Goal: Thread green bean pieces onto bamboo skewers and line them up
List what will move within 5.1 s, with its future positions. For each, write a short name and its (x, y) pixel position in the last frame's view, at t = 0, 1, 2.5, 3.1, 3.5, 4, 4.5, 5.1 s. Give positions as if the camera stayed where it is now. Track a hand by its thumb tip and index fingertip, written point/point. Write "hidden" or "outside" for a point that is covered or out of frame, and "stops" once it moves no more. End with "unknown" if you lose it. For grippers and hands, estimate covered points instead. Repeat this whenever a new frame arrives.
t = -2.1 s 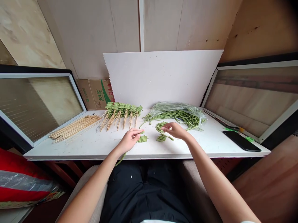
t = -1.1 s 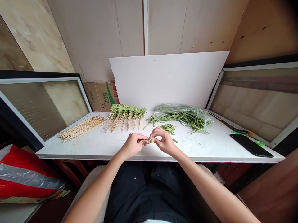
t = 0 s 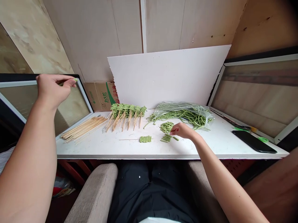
long green bean: (65, 83) (122, 140) (118, 137) (119, 140) (121, 140) (137, 140) (137, 141) (121, 137)
left hand: (75, 77)/(76, 79) (146, 141)/(147, 129) (142, 136)/(142, 137) (144, 139)/(147, 136) (148, 142)/(146, 131) (147, 142)/(146, 142) (148, 143)/(146, 143) (144, 139)/(143, 138)
right hand: (170, 134)/(172, 134) (145, 140)/(145, 138) (158, 128)/(158, 127) (169, 130)/(172, 134) (149, 143)/(148, 137) (147, 142)/(146, 139) (146, 141)/(146, 142) (161, 129)/(163, 129)

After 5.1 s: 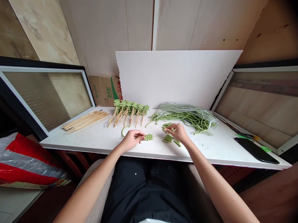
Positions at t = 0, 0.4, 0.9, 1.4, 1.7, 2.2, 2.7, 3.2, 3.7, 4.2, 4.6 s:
long green bean: (123, 133) (124, 135) (139, 138) (140, 138) (140, 138) (134, 135) (133, 130) (140, 137) (140, 138) (136, 137) (136, 136)
left hand: (147, 137)/(145, 137) (147, 139)/(147, 138) (149, 140)/(149, 131) (148, 140)/(148, 141) (148, 141)/(148, 141) (144, 135)/(142, 136) (144, 136)/(149, 131) (146, 138)/(147, 137) (148, 139)/(150, 141) (143, 137)/(145, 140) (144, 137)/(145, 136)
right hand: (164, 129)/(166, 129) (167, 126)/(169, 131) (148, 140)/(147, 139) (148, 140)/(148, 139) (148, 141)/(149, 140) (164, 131)/(166, 132) (157, 130)/(156, 133) (150, 137)/(150, 136) (149, 138)/(150, 139) (167, 123)/(166, 124) (167, 133)/(168, 135)

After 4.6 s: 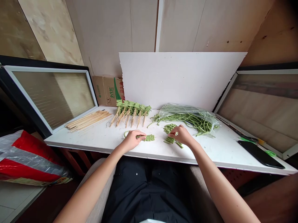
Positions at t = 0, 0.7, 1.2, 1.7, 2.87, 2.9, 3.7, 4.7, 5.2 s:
long green bean: (138, 136) (144, 138) (144, 137) (143, 138) (140, 135) (141, 136) (145, 138) (150, 137) (138, 132)
left hand: (146, 137)/(147, 137) (150, 141)/(153, 130) (150, 140)/(150, 139) (150, 141)/(151, 141) (146, 136)/(150, 133) (146, 136)/(151, 133) (147, 139)/(150, 140) (151, 137)/(154, 138) (143, 131)/(145, 132)
right hand: (168, 134)/(170, 136) (151, 140)/(149, 139) (151, 140)/(150, 139) (152, 140)/(152, 141) (159, 133)/(158, 133) (157, 135)/(156, 134) (151, 138)/(151, 139) (154, 135)/(155, 136) (169, 127)/(170, 127)

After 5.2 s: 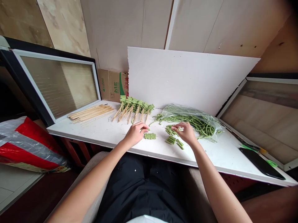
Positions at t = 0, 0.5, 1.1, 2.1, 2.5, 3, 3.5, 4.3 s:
long green bean: (141, 129) (142, 131) (151, 136) (153, 135) (146, 134) (144, 135) (150, 136) (153, 138)
left hand: (146, 129)/(148, 130) (148, 132)/(149, 132) (155, 139)/(158, 134) (156, 136)/(158, 139) (152, 135)/(153, 136) (149, 135)/(151, 135) (152, 137)/(157, 129) (156, 138)/(156, 140)
right hand: (172, 127)/(173, 128) (171, 132)/(174, 136) (158, 137)/(156, 137) (157, 136)/(157, 137) (179, 126)/(180, 127) (172, 131)/(173, 134) (156, 137)/(155, 137) (158, 135)/(156, 138)

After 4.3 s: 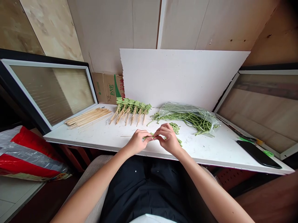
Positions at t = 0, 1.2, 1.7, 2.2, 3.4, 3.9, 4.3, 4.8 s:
long green bean: (150, 138) (143, 134) (148, 138) (148, 137) (141, 133) (148, 136) (151, 134) (151, 135)
left hand: (153, 138)/(154, 139) (147, 134)/(152, 133) (151, 140)/(153, 133) (149, 139)/(151, 141) (149, 135)/(147, 132) (152, 139)/(151, 132) (152, 135)/(151, 134) (153, 137)/(152, 136)
right hand: (155, 134)/(153, 137) (167, 131)/(168, 131) (151, 138)/(151, 139) (151, 138)/(151, 139) (166, 133)/(167, 134) (153, 135)/(152, 135) (150, 137)/(152, 131) (155, 134)/(152, 135)

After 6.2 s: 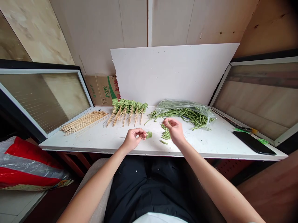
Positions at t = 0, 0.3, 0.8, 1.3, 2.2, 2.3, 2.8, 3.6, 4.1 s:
bamboo skewer threaded with bean pieces: (146, 135) (146, 135) (146, 135) (145, 136) (143, 123) (144, 122) (147, 123) stops
left hand: (149, 134)/(147, 136) (146, 132)/(146, 132) (146, 130)/(145, 132) (143, 131)/(144, 131) (127, 125)/(129, 126) stops
right hand: (163, 121)/(163, 124) (169, 121)/(170, 121) (157, 124)/(156, 127) (148, 134)/(147, 135) (165, 118)/(162, 119) (165, 118)/(163, 121) (164, 120)/(161, 121) (162, 122)/(160, 125) (162, 122)/(159, 123)

